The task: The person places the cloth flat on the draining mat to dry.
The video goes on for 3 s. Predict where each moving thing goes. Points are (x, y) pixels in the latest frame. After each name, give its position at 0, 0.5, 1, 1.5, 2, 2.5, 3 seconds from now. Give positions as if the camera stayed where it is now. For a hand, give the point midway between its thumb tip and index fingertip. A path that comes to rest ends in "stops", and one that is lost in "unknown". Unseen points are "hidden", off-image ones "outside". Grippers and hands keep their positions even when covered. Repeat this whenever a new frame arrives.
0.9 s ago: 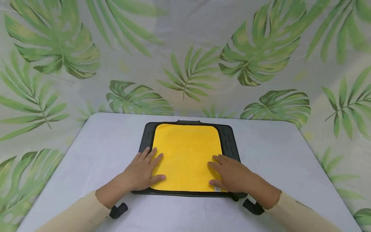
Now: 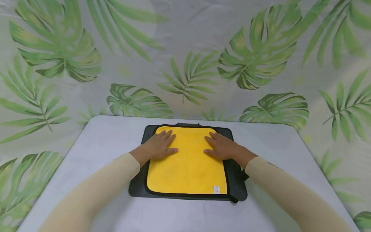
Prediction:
left hand: (179, 142) (193, 144) (187, 137) (173, 133) (166, 132) (162, 137) (173, 169)
right hand: (205, 144) (188, 149) (194, 142) (207, 137) (203, 139) (210, 142) (212, 174)

